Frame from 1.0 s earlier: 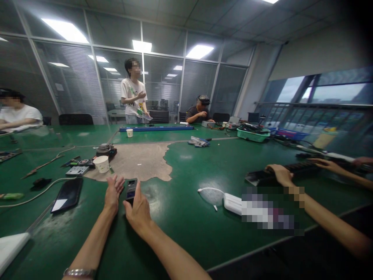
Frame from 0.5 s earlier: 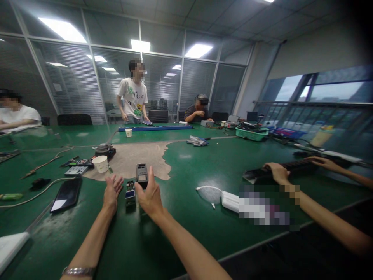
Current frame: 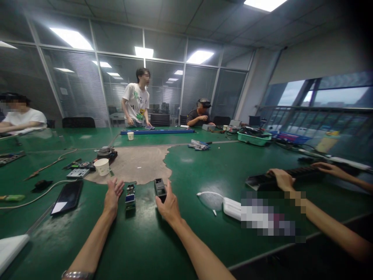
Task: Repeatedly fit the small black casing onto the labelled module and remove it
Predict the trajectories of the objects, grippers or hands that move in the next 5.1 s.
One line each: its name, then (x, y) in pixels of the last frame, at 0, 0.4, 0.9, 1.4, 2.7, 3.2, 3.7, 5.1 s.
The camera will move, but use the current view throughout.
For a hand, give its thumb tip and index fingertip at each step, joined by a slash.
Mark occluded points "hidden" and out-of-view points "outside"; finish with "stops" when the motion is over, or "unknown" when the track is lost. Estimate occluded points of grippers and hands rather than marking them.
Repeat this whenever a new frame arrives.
small black casing: (160, 189) (160, 190) (159, 189) (150, 185) (129, 195) (148, 180) (161, 188) (128, 192)
right hand: (159, 197)/(169, 180) (158, 199)/(168, 181) (159, 198)/(167, 182) (149, 193)/(160, 177) (124, 207)/(138, 186) (145, 188)/(159, 171) (160, 196)/(172, 180) (124, 202)/(139, 181)

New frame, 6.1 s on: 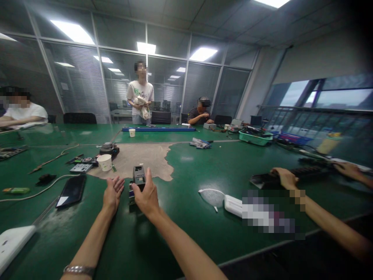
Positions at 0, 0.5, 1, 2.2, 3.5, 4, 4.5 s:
small black casing: (139, 176) (162, 185) (162, 185) (133, 190) (164, 185) (154, 183) (131, 183)
right hand: (136, 186)/(151, 168) (161, 192)/(170, 176) (161, 193)/(171, 177) (128, 203)/(144, 181) (161, 194)/(173, 178) (153, 189)/(164, 173) (130, 192)/(143, 172)

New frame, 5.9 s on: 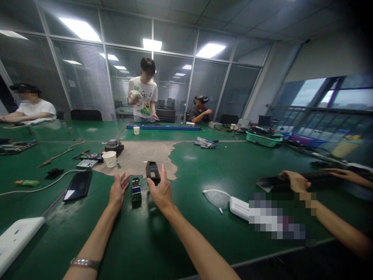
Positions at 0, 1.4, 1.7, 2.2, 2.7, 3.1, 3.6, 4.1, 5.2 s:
small black casing: (153, 173) (157, 180) (140, 181) (136, 183) (135, 184) (136, 186) (136, 183) (166, 181) (142, 181)
right hand: (151, 180)/(164, 165) (157, 188)/(169, 172) (139, 189)/(153, 171) (133, 193)/(147, 175) (132, 193)/(145, 173) (131, 198)/(146, 177) (131, 192)/(147, 174) (164, 186)/(176, 172) (140, 188)/(154, 170)

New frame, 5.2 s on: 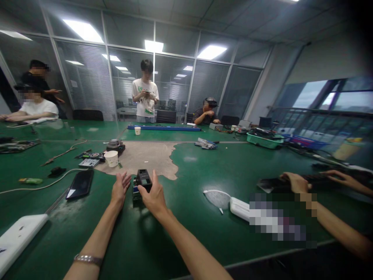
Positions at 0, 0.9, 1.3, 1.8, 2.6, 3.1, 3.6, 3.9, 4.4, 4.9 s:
small black casing: (144, 180) (136, 185) (141, 174) (166, 183) (145, 178) (137, 179) (137, 185) (137, 180) (162, 182) (163, 184)
right hand: (141, 187)/(156, 169) (132, 198)/(147, 177) (139, 183)/(153, 168) (164, 191)/(177, 175) (143, 187)/(157, 168) (134, 189)/(148, 171) (132, 196)/(147, 176) (133, 188)/(149, 171) (159, 189)/(171, 174) (160, 193)/(172, 178)

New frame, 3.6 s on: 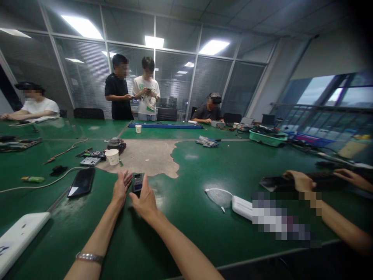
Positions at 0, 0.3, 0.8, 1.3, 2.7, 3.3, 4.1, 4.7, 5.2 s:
small black casing: (138, 184) (137, 178) (163, 181) (164, 183) (138, 183) (157, 172) (163, 180) (137, 178) (138, 184)
right hand: (133, 194)/(148, 174) (134, 187)/(150, 169) (160, 187)/(172, 172) (160, 192)/(173, 176) (133, 196)/(149, 175) (154, 181)/(168, 166) (161, 188)/(173, 172) (135, 186)/(148, 168) (133, 197)/(148, 174)

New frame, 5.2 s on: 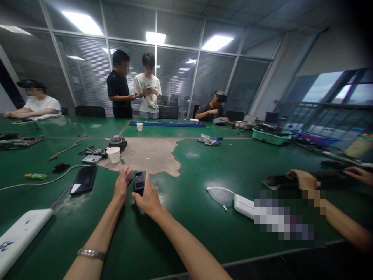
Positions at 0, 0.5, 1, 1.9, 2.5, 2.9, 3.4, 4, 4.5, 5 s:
small black casing: (139, 182) (139, 175) (170, 178) (150, 175) (137, 179) (138, 183) (149, 169) (168, 181) (158, 175) (138, 176)
right hand: (134, 195)/(150, 172) (135, 184)/(152, 166) (168, 184)/(180, 169) (148, 182)/(162, 166) (133, 188)/(148, 170) (133, 195)/(150, 174) (146, 177)/(160, 162) (165, 190)/(179, 173) (156, 183)/(169, 167) (135, 185)/(149, 166)

